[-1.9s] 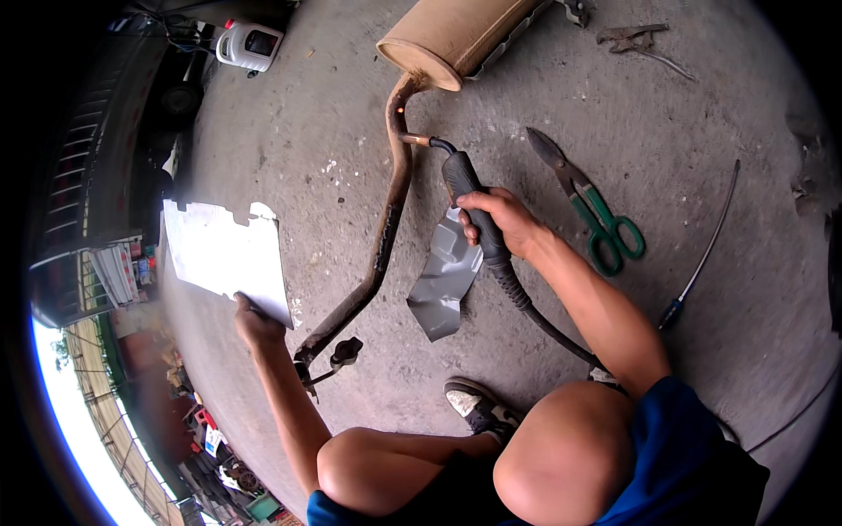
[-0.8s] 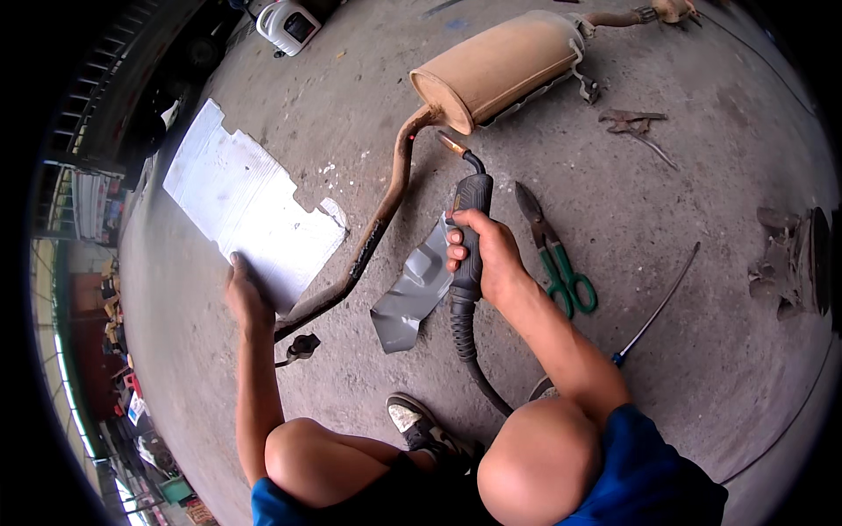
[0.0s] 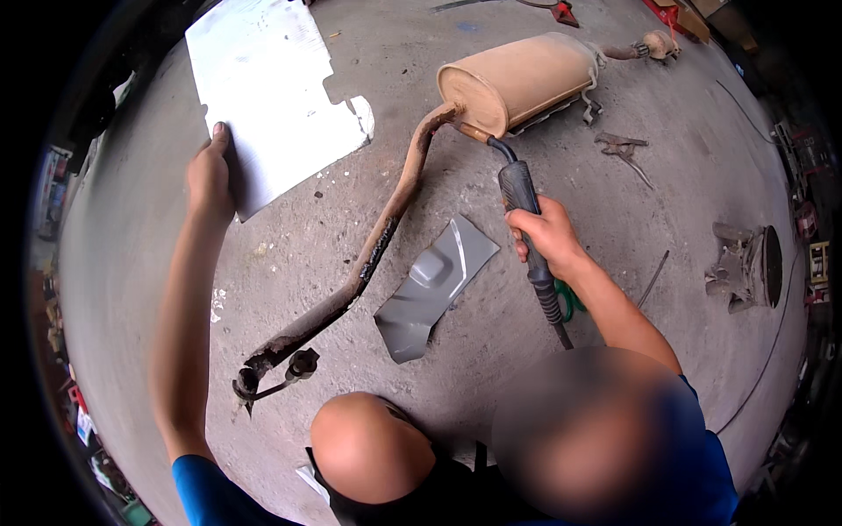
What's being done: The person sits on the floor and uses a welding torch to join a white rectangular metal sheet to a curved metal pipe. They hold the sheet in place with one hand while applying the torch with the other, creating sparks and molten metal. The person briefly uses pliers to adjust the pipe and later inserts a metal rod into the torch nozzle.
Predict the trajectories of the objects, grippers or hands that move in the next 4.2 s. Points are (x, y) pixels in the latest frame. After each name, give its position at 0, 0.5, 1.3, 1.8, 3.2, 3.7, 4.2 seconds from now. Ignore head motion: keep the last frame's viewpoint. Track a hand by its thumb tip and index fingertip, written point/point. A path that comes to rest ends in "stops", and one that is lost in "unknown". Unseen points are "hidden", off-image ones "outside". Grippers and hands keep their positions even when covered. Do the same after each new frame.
white notched cardboard sheet: (274, 99) (366, 107) (301, 140) (352, 150) (375, 181) (383, 190) (352, 176)
black welding torch: (522, 210) (504, 283) (468, 223) (463, 216) stops
left hand: (225, 125)/(240, 135) (314, 119)/(321, 126) (261, 171)/(274, 177) (298, 171)/(309, 181) (324, 191)/(324, 205) (331, 198)/(327, 215) (303, 189)/(303, 202)
right hand: (511, 218)/(514, 220) (482, 299)/(487, 300) (456, 227)/(462, 235) (451, 222)/(457, 229) (446, 218)/(450, 229) stops

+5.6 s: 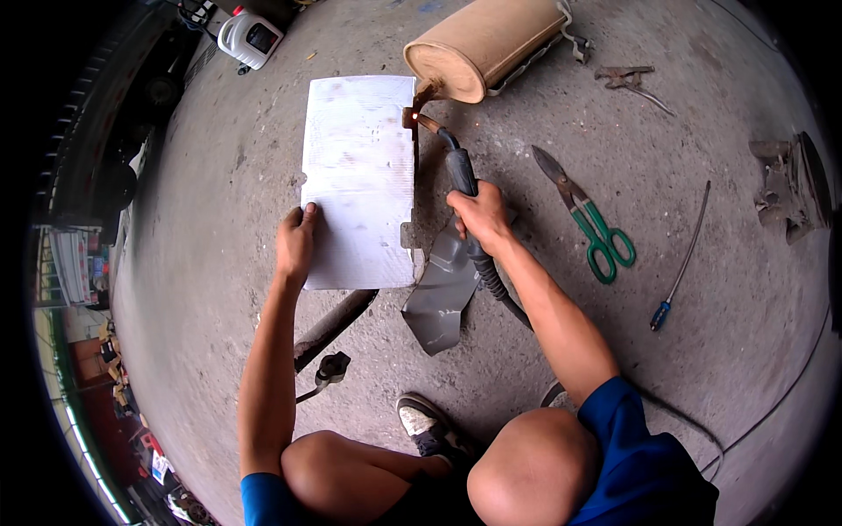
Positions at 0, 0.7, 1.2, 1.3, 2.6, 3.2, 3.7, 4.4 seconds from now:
white notched cardboard sheet: (359, 181) (361, 181) (371, 184) (376, 183) (377, 183) (362, 184) stops

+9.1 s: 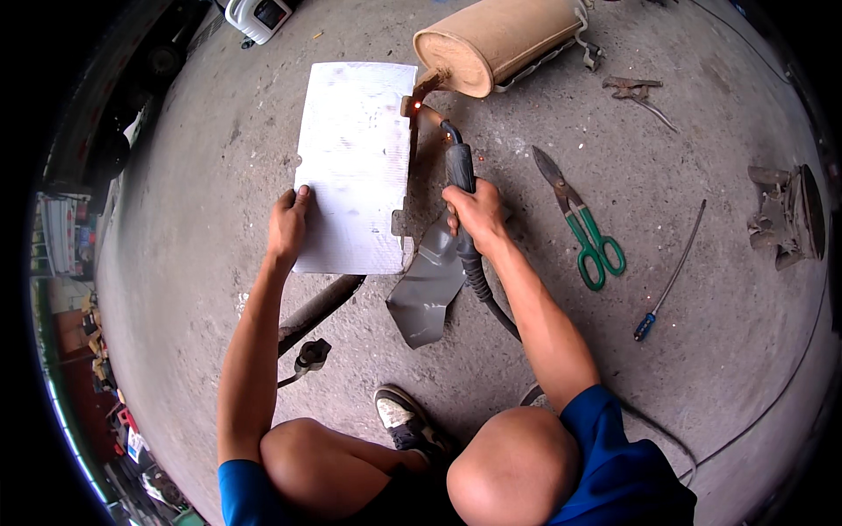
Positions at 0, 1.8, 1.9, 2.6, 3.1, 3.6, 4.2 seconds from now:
black welding torch: (462, 183) (460, 183) (461, 183) (462, 184) (463, 184) (462, 186) (486, 207)
right hand: (447, 193)/(454, 201) (446, 191)/(455, 199) (447, 192)/(455, 200) (448, 192)/(455, 201) (446, 192)/(452, 198) (448, 194)/(455, 202) (473, 213)/(472, 217)

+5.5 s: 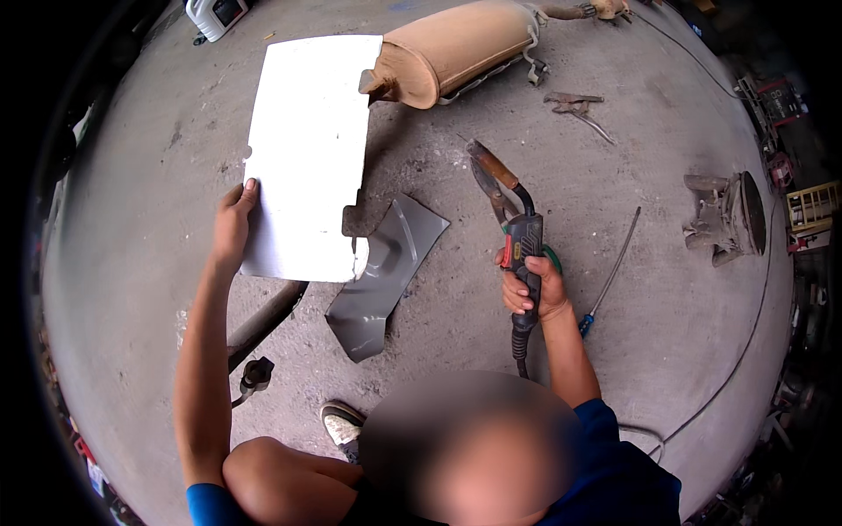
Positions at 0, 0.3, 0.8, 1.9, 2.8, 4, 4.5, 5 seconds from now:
white notched cardboard sheet: (307, 158) (322, 163) (379, 236) (450, 353) (453, 340) stops
black welding torch: (525, 247) (528, 262) (584, 249) (542, 262) (486, 300) (476, 301) (476, 302) (480, 296)
long blue-handled screwdriver: (614, 272) (614, 272) (614, 272) (614, 272) (611, 267) (656, 253) (672, 225) (626, 214)
left hand: (251, 178)/(263, 189) (262, 176)/(270, 186) (322, 215)/(310, 223) (428, 322)/(409, 320) (484, 267)/(491, 274) (481, 257)/(466, 275) (485, 259)/(472, 275) (488, 252)/(475, 267)
right hand: (529, 259)/(494, 259) (544, 283)/(501, 289) (596, 246)/(559, 246) (538, 244)/(533, 264) (600, 255)/(611, 257) (651, 267)/(660, 258) (662, 247)/(675, 242) (571, 245)/(576, 240)

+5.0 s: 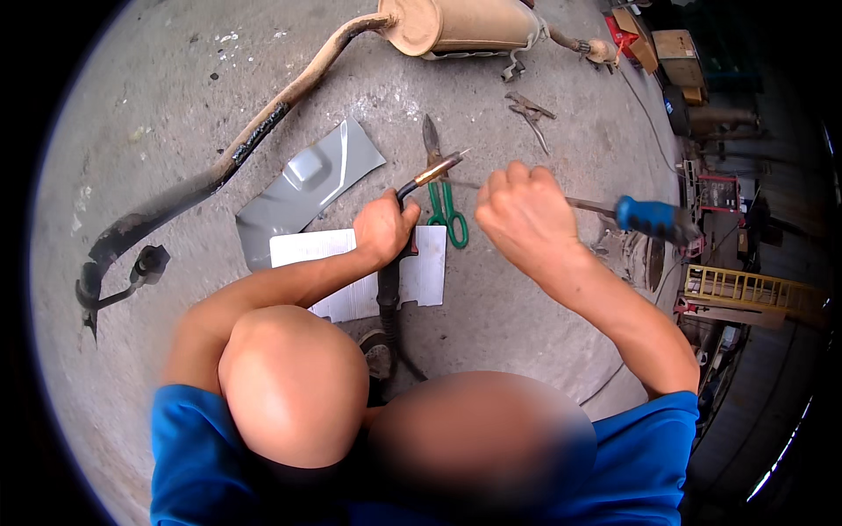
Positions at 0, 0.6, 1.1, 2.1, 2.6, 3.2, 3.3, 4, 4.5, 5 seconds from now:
black welding torch: (393, 239) (380, 234) (381, 234) (387, 234) (382, 230) (382, 237) (379, 238) (393, 223) (486, 183) (489, 192)
long blue-handled screwdriver: (559, 200) (567, 215) (575, 189) (520, 174) (518, 155) (467, 185) (487, 179) (510, 237) stops
left hand: (416, 199)/(396, 211) (383, 191)/(376, 204) (386, 194)/(382, 201) (390, 193)/(385, 201) (385, 188)/(378, 197) (378, 192)/(373, 204) (377, 191)/(371, 201) (397, 186)/(400, 199) (427, 207)/(421, 224) (424, 238)/(416, 251)
right hand: (505, 208)/(510, 206) (563, 220)/(570, 215) (569, 192)/(581, 187) (505, 187)/(505, 197) (500, 182)/(496, 192) (483, 184)/(485, 199) (491, 176)/(490, 190) (413, 239)/(410, 234) (486, 197)/(499, 183) (484, 199)/(496, 187)

